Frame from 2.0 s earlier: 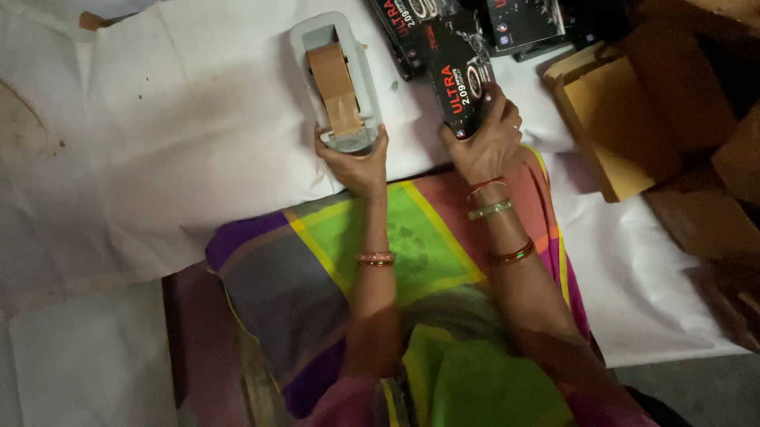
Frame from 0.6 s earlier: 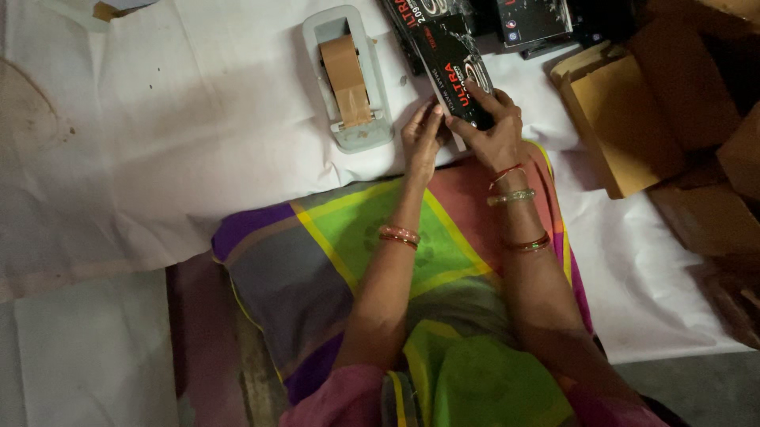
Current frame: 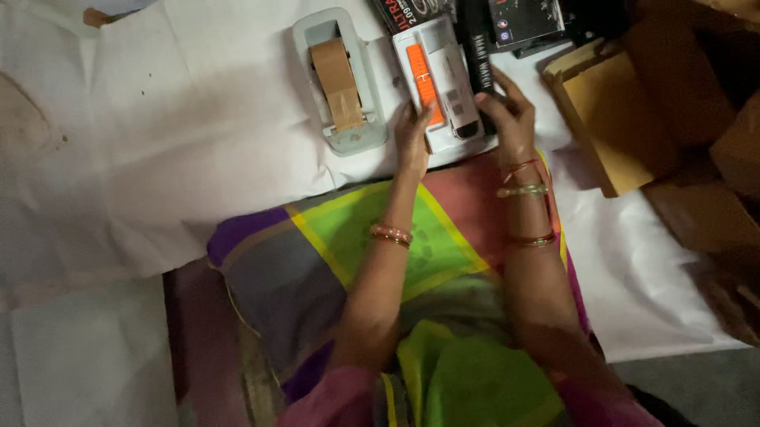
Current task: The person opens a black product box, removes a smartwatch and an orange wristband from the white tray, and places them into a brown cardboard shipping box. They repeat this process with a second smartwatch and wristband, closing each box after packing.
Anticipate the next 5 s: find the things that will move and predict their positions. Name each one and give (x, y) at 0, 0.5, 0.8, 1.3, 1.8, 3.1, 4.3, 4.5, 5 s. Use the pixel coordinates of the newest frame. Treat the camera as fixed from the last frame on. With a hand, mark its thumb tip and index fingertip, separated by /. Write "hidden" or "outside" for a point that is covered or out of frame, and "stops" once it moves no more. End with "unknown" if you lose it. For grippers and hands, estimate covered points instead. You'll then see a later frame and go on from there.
black ULTRA box lid with brown inside: (477, 62) (488, 60) (491, 74) (467, 73) (505, 91) stops
white box tray: (437, 89) (435, 90) (433, 125) (428, 127) (442, 117) (451, 47) (468, 64) (460, 69) (468, 67)
orange wristband: (424, 84) (416, 88) (415, 126) (411, 129) (426, 119) hidden (419, 99) (420, 101) (424, 91)
white paper leaflet: (452, 85) (446, 92) (444, 133) (444, 136) (456, 125) hidden (383, 111) (385, 112) (411, 121)
smartwatch body: (467, 129) (462, 137) (456, 181) (458, 182) (471, 166) hidden (419, 152) (418, 153) (433, 135)
left hand: (425, 105)/(426, 94) (417, 113)/(417, 101) (412, 152)/(415, 137) (408, 151)/(410, 136) (422, 138)/(427, 127) (407, 60)/(428, 46) (370, 108)/(404, 78) (371, 109)/(403, 80) (399, 98)/(405, 74)
right hand: (481, 98)/(490, 68) (506, 85)/(522, 64) (519, 97)/(525, 70) (490, 95)/(495, 82) (522, 81)/(538, 63) (445, 100)/(463, 60) (509, 78)/(488, 76) (478, 97)/(498, 63) (416, 146)/(435, 123)

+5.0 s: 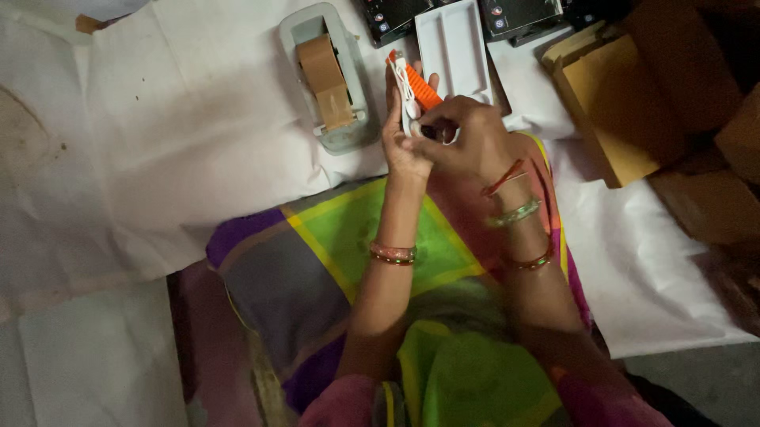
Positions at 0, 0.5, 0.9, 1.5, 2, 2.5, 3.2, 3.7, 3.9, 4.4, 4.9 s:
orange wristband: (418, 85) (409, 86) (402, 86) (402, 89) (403, 88) (406, 92) (431, 80) (419, 87) (421, 89) (502, 50) (446, 43)
white paper leaflet: (406, 116) (410, 87) (472, 57) (412, 85) stops
white charging cable: (406, 91) (394, 86) (392, 94) (393, 97) (392, 96) (394, 97) (404, 94) (399, 90) (403, 89) (385, 105) (406, 107)
smartwatch body: (427, 132) (426, 157) (425, 175) (425, 175) hidden hidden hidden hidden hidden hidden hidden
left hand: (391, 94)/(398, 68) (395, 100)/(420, 86) (389, 90)/(403, 75) (394, 95)/(403, 82) (394, 95)/(402, 82) (402, 99)/(405, 85) (416, 101)/(420, 90) (415, 94)/(415, 77) (418, 92)/(420, 74) (401, 107)/(405, 98) (426, 107)/(424, 103)
right hand: (409, 145)/(428, 120) (435, 106)/(435, 112) (490, 75)/(488, 79) (454, 139)/(456, 135) (415, 189)/(415, 177) (411, 193)/(419, 196) (451, 112)/(460, 101) (440, 121)/(449, 113) (431, 122)/(443, 115) (498, 86)/(509, 81) (460, 71)/(466, 63)

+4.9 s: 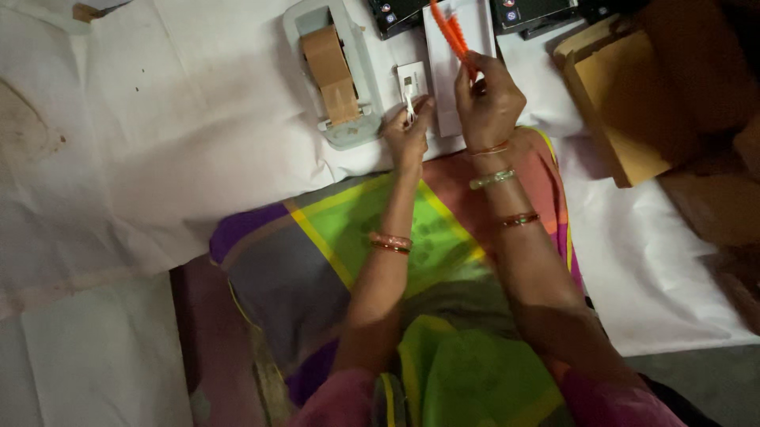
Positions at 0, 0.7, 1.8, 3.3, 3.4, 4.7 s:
orange wristband: (452, 38) (439, 56) stops
white paper leaflet: (412, 83) (412, 83) (412, 83) (410, 88) (411, 89) (418, 117)
white charging cable: (410, 103) (407, 110) (417, 104) (465, 55) stops
left hand: (430, 103)/(428, 99) (407, 104)/(419, 110) (405, 101)/(421, 95) (422, 111)/(404, 104) (422, 111)/(403, 103) (402, 135)/(403, 131)
right hand: (466, 67)/(473, 58) (441, 107)/(432, 82) (428, 108)/(426, 106) (492, 70)/(497, 56) (492, 71)/(497, 55) (494, 73)/(503, 63)

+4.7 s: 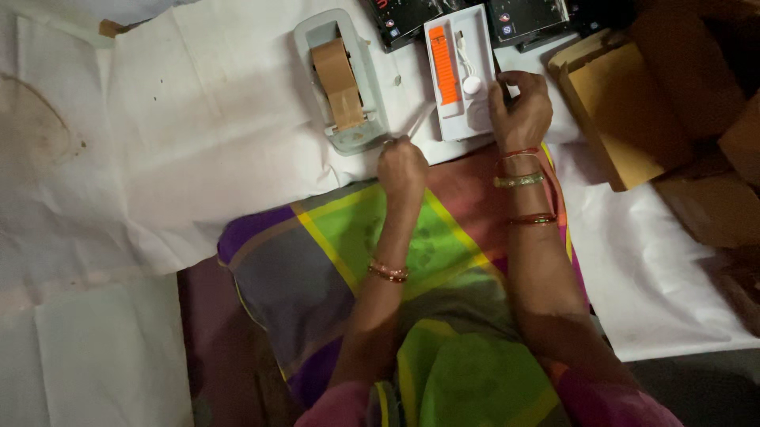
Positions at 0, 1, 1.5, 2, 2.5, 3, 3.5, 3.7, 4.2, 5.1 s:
white box tray: (463, 72) (458, 74) (446, 80) (448, 76) (445, 80) stops
orange wristband: (444, 65) (438, 61) (426, 71) (427, 65) (424, 70) (424, 67) (424, 67) (425, 66) (421, 65) (416, 61)
white paper leaflet: (417, 122) (463, 69) (454, 76) (450, 66) (452, 76) (453, 74) (451, 76) (452, 76) (448, 71) (435, 73)
left hand: (407, 145)/(408, 141) (450, 84)/(413, 77) (451, 101)/(432, 87) (439, 98)/(430, 84) (442, 104)/(428, 85) (443, 103)/(430, 84) (441, 105)/(428, 85) (443, 104)/(426, 84) (439, 99)/(425, 82) (432, 97)/(423, 82)
right hand: (495, 85)/(504, 75) (491, 83)/(499, 77) (491, 83)/(495, 77) (493, 99)/(494, 89) (491, 106)/(490, 99) (489, 104)/(490, 98) (489, 104)/(490, 97) (489, 106)/(490, 97) (495, 86)/(497, 85) (464, 107)/(476, 88)

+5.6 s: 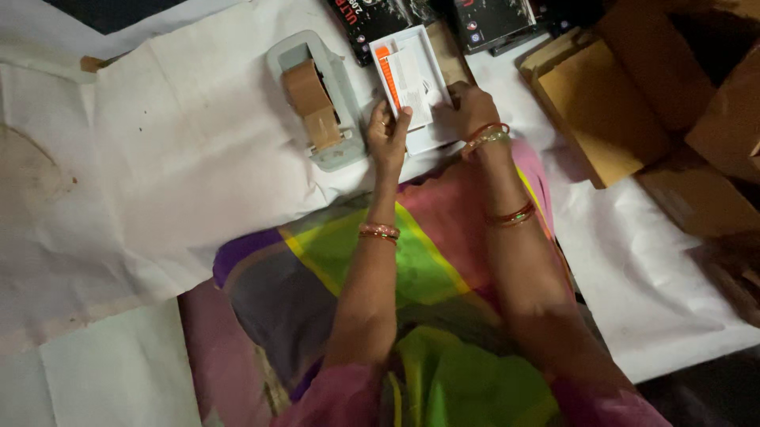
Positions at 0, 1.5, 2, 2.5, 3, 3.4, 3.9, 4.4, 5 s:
white box tray: (416, 91) (424, 100) (426, 97) (429, 98) (429, 98) (429, 94) (433, 86) (442, 92) (444, 89)
orange wristband: (388, 78) (392, 59) (392, 56) (396, 57) (396, 57) (406, 51) (411, 46) (421, 66) (423, 65)
white paper leaflet: (410, 88) (402, 94) (405, 93) (409, 93) (409, 93) (412, 90) (415, 82) (437, 86) (436, 85)
white charging cable: hidden (432, 91) (432, 88) (436, 90) (436, 90) (437, 90) (445, 82) (454, 88) (457, 85)
left hand: (406, 111)/(397, 98) (419, 112)/(408, 104) (414, 128)/(403, 119) (405, 167)/(403, 155) (406, 173)/(411, 164) (410, 141)/(404, 137) (440, 102)/(398, 79) (452, 116)/(430, 92) (427, 122)/(410, 114)
right hand: (437, 106)/(446, 95) (710, 142)/(689, 104) (663, 118)/(642, 90) (602, 117)/(570, 84) (609, 116)/(594, 86) (548, 84)/(527, 79) (606, 104)/(576, 70) (625, 130)/(601, 100) (576, 170)/(590, 181)

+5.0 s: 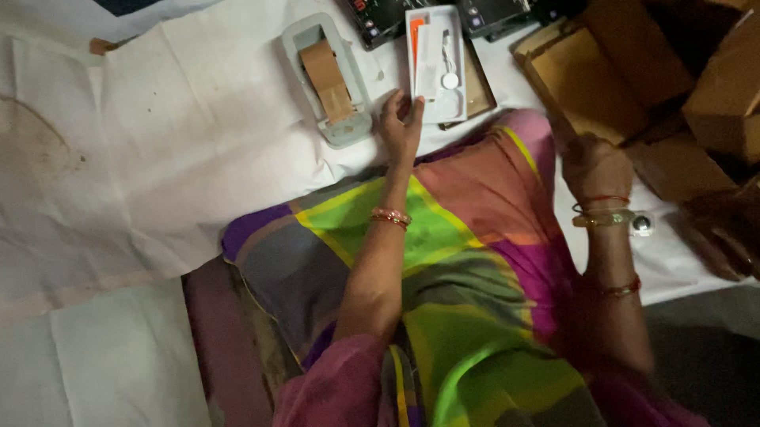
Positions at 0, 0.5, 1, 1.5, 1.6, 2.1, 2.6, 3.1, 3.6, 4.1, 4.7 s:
white box tray: (436, 65) (433, 65) (434, 68) (435, 68) (432, 70) (428, 73) stops
white paper leaflet: (427, 62) (424, 61) (424, 63) (424, 66) (421, 66) (416, 66) stops
smartwatch body: (641, 223) (591, 183) (535, 139) (471, 88) (464, 91) (462, 105) (463, 102) (454, 91) (490, 93) (498, 92) (471, 94)
left hand: (419, 100)/(402, 92) (412, 99)/(401, 96) (432, 86)/(411, 96) (432, 96)/(404, 94) (426, 97)/(404, 97) (420, 98)/(404, 100) stops
right hand: (565, 144)/(578, 155) (612, 213)/(651, 195) (592, 215)/(613, 202) (484, 96)/(477, 75) (472, 102)/(469, 80) (457, 97)/(455, 87) (451, 103)/(458, 83) (469, 92)/(459, 63) (529, 67)/(476, 56) (534, 61)/(481, 47) (489, 64)/(466, 77)

